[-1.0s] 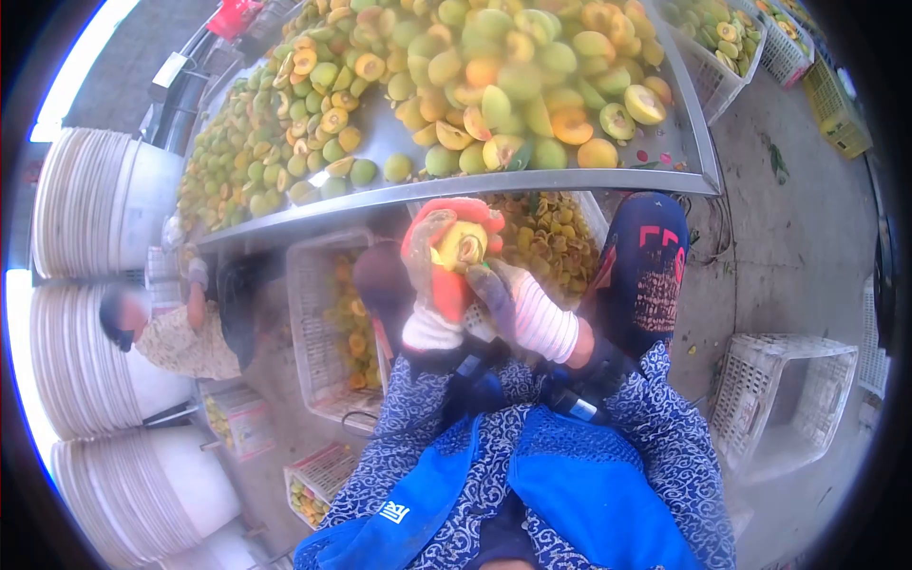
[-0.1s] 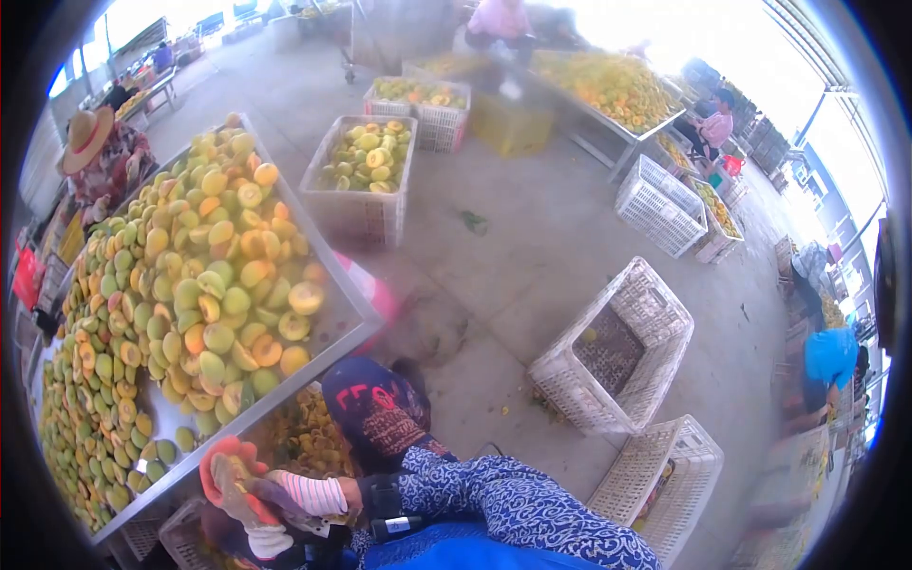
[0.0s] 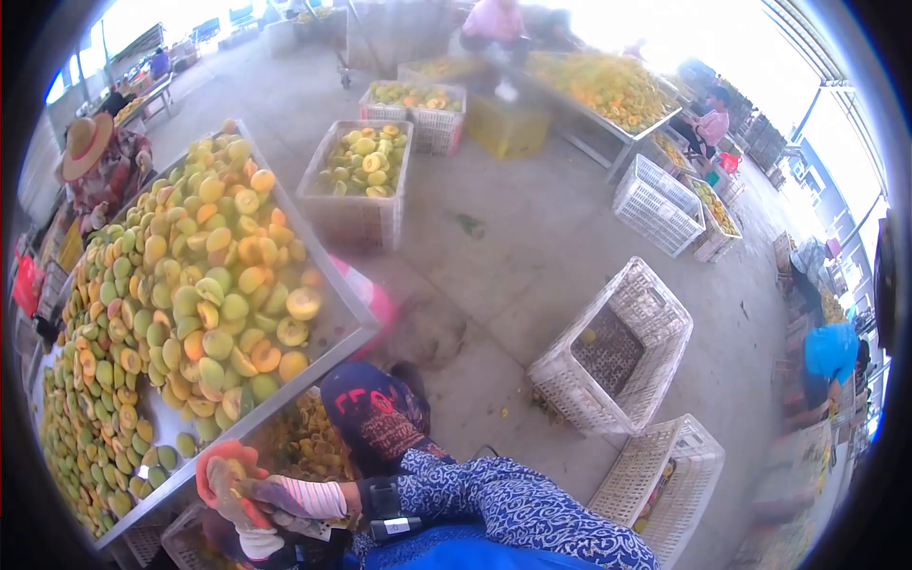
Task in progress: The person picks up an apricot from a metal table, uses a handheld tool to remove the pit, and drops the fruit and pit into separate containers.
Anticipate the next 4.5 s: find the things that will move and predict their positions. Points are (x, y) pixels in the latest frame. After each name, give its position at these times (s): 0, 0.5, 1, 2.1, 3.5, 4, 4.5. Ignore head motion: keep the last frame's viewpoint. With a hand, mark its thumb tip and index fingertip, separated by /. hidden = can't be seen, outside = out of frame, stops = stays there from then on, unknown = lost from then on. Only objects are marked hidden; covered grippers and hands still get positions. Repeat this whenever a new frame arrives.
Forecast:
yellow-green apricot half: (234, 473) (236, 471) (237, 497) (226, 486) hidden hidden hidden
yellow-green apricot half: (185, 445) (185, 445) (185, 445) (185, 445) (156, 441) (212, 505) (210, 536)
green-handled pitting tool: (251, 487) (249, 486) (257, 512) (273, 480) (266, 466) (240, 502) (242, 529)
left hand: (222, 470)/(223, 446) (230, 475)/(227, 442) (208, 473)/(233, 471) (216, 485)/(207, 464) (165, 436)/(160, 423) (192, 493)/(197, 477) (183, 517)/(204, 511)
right hand: (242, 485)/(238, 497) (247, 488)/(234, 487) (244, 500)/(273, 528) (265, 477)/(277, 492) (262, 470)/(269, 476) (240, 509)/(247, 507) (239, 534)/(246, 534)

